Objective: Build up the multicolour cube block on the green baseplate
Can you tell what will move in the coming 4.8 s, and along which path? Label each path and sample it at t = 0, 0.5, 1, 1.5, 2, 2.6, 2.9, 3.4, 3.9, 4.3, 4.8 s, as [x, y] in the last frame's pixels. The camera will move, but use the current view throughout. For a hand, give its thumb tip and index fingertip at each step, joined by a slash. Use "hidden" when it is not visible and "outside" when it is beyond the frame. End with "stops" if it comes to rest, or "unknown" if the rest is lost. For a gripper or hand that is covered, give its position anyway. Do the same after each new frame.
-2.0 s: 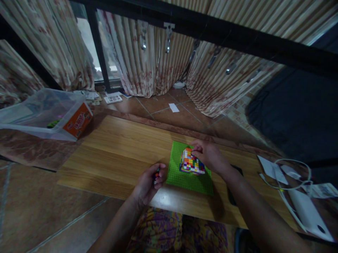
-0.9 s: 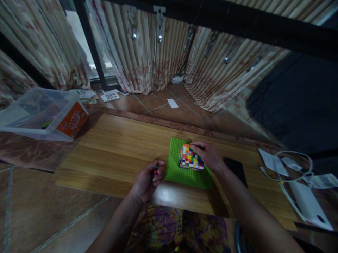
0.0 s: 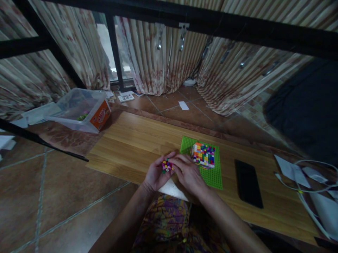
handful of small coloured cubes: [167, 167] [168, 167] [168, 171] [169, 171] [169, 171] [170, 170] [169, 171] [169, 173] stops
small orange cube: hidden hidden hidden hidden [174, 166] [175, 165] [175, 165] [175, 164] [187, 153] [197, 145] [197, 144]
left hand: [166, 157]/[174, 154] [169, 159]/[173, 156] [173, 162]/[174, 163] [174, 163]/[173, 169] [175, 164]/[174, 168] [175, 165]/[175, 168] [175, 164]/[175, 168] [175, 164]/[175, 167] [176, 165]/[174, 169] [175, 163]/[178, 167] [176, 164]/[178, 166]
right hand: [173, 166]/[165, 162] [173, 162]/[168, 160] [175, 161]/[171, 158] [176, 163]/[172, 164] [203, 147]/[201, 147] [200, 146]/[201, 146] [199, 146]/[200, 144] [199, 150]/[197, 146] [176, 166]/[173, 167] [199, 146]/[196, 147] [199, 145]/[199, 145]

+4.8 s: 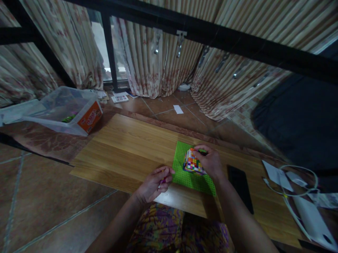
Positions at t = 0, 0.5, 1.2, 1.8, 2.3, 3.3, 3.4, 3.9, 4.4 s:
handful of small coloured cubes: [162, 182] [162, 181] [162, 179] [163, 178] [163, 179] [162, 176] stops
small yellow cube: hidden hidden hidden [180, 160] [191, 152] hidden hidden hidden hidden
left hand: [170, 170]/[173, 173] [171, 171]/[173, 174] [161, 161]/[168, 176] [165, 164]/[173, 174] [167, 166]/[173, 174] [163, 163]/[170, 168] [161, 162]/[169, 164] [156, 159]/[169, 160] [157, 160]/[169, 160]
right hand: [194, 150]/[194, 150] [192, 151]/[191, 150] [167, 173]/[162, 172] [182, 160]/[179, 161] [193, 151]/[189, 153] [191, 151]/[191, 147] [193, 151]/[194, 145] [166, 177]/[164, 174] [167, 176]/[162, 177]

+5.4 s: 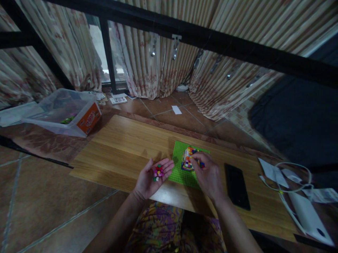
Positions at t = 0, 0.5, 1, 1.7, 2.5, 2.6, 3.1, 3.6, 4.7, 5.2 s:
small pink cube: hidden hidden hidden hidden hidden hidden [166, 177] [195, 153] [191, 150] [190, 149]
right hand: [192, 159]/[190, 159] [191, 152]/[191, 151] [189, 152]/[191, 149] [188, 152]/[191, 150] [170, 176]/[166, 177] [165, 179]/[162, 178] [167, 178]/[164, 178] [197, 156]/[193, 155] [194, 153]/[192, 153] [192, 149]/[190, 149]

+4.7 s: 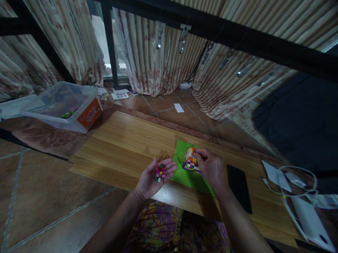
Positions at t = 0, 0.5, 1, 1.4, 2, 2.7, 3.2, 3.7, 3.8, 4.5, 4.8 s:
small white cube: [159, 180] [160, 179] [160, 179] [160, 180] [160, 180] [160, 179] [160, 179] [160, 179] [159, 180] [159, 181] [170, 175]
right hand: [197, 153]/[195, 153] [195, 149]/[192, 149] [193, 148]/[192, 149] [198, 152]/[195, 149] [167, 177]/[162, 179] [198, 153]/[196, 152] [195, 152]/[198, 150] [196, 152]/[199, 149] [198, 153]/[202, 148] [161, 182]/[158, 183] [172, 176]/[170, 178]

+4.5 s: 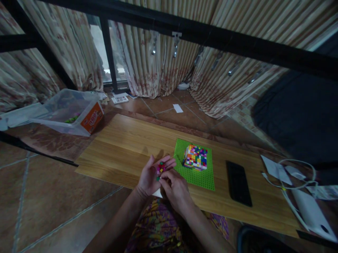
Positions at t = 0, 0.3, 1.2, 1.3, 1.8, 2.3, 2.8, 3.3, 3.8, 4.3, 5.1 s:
small white cube: [160, 179] [170, 172] [196, 152] [196, 151] hidden hidden hidden hidden hidden hidden hidden
small magenta cube: hidden hidden hidden hidden hidden hidden [165, 169] [166, 171] [199, 151] [198, 150] hidden
right hand: [162, 179]/[159, 180] [172, 173]/[170, 174] [198, 150]/[195, 152] [198, 151]/[197, 151] [197, 147]/[195, 146] [197, 148]/[195, 147] [167, 171]/[165, 170] [168, 171]/[166, 172] [202, 151]/[199, 153] [199, 151]/[196, 153] [199, 149]/[197, 147]

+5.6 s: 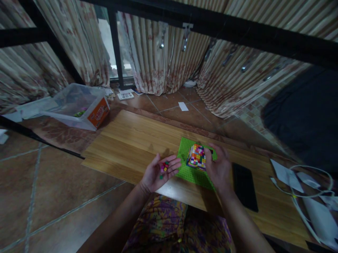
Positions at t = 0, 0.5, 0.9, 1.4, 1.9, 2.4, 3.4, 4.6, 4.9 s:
small dark green cube: [167, 163] [168, 166] [169, 167] [189, 162] [204, 150] [204, 150] hidden hidden hidden
small green cube: [161, 177] [161, 178] [161, 179] [160, 178] [161, 177] [161, 177] [160, 178] [179, 170] [210, 154]
right hand: [207, 150]/[206, 144] [169, 167]/[164, 164] [169, 168]/[167, 167] [190, 164]/[189, 163] [207, 153]/[202, 152] [206, 153]/[204, 151] [204, 148]/[202, 148] [182, 174]/[177, 171] [213, 156]/[210, 155]

